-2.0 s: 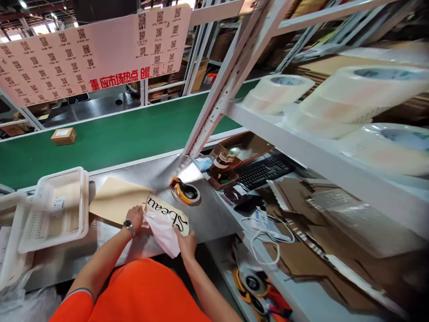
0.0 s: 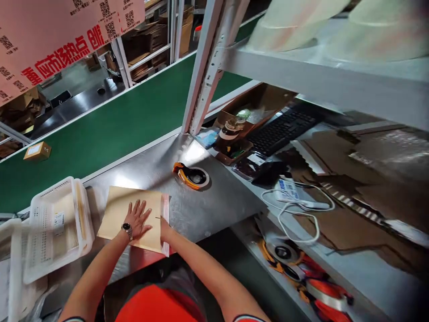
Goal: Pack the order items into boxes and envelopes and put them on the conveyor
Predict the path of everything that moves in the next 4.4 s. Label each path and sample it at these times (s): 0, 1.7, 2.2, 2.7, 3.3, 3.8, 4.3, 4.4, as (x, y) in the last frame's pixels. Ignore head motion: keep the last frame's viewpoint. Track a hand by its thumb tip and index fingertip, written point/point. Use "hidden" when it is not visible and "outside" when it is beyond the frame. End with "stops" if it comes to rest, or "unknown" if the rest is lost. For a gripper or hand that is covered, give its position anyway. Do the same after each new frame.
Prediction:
tan padded envelope: (133, 217) (135, 213) (143, 214) (134, 211) (134, 210) (166, 223) (135, 209) (137, 210)
left hand: (149, 224)/(150, 208) (152, 238)/(153, 211) (153, 233)/(153, 208) stops
right hand: (139, 225)/(138, 215) outside outside (177, 233)/(173, 219) (158, 198)/(156, 188) (164, 264)/(156, 258) (150, 235)/(155, 219) (145, 230)/(151, 211)

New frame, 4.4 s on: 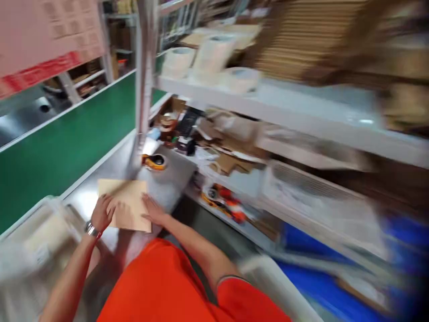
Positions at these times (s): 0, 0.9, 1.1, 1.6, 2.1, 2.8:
tan padded envelope: (125, 204) (117, 194) stops
white shipping label: (42, 256) (48, 244) (85, 221) (148, 200) (150, 199) (149, 202)
left hand: (107, 208)/(110, 200) (46, 254)/(52, 252) (82, 232)/(87, 226) (145, 201)/(149, 206) (160, 200)/(157, 203) unknown
right hand: (138, 216)/(136, 201) (128, 205)/(128, 208) (128, 208)/(126, 213) (152, 209)/(147, 211) (167, 201)/(162, 205) (165, 206)/(161, 209)

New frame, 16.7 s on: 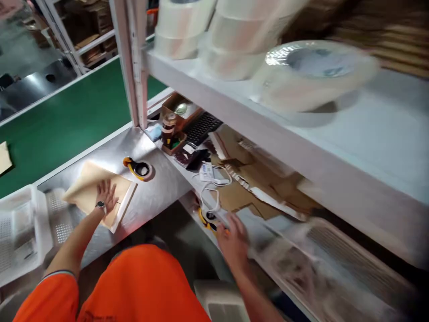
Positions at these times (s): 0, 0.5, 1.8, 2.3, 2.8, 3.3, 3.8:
tan padded envelope: (99, 193) (99, 195) (108, 191) (105, 193) (91, 192) (91, 188) (91, 188)
white shipping label: (21, 252) (21, 252) (21, 252) (24, 252) (48, 236) (77, 217) (79, 212)
left hand: (117, 198)/(113, 184) (117, 199)/(115, 186) (76, 244)/(78, 232) (26, 240)/(23, 240) unknown
right hand: (219, 222)/(220, 209) (137, 212)/(133, 202) (122, 200)/(127, 188) (111, 218)/(112, 206) (83, 213)/(89, 206) (72, 220)/(81, 221) (87, 226)/(92, 224)

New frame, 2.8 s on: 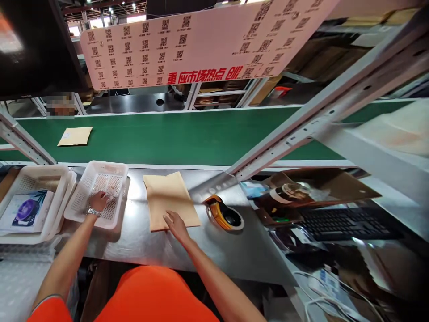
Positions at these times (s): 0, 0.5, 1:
white shipping label: (127, 210) (169, 215) (170, 212)
right hand: (161, 214)/(162, 211) (170, 216)/(167, 221) (181, 231)/(177, 232)

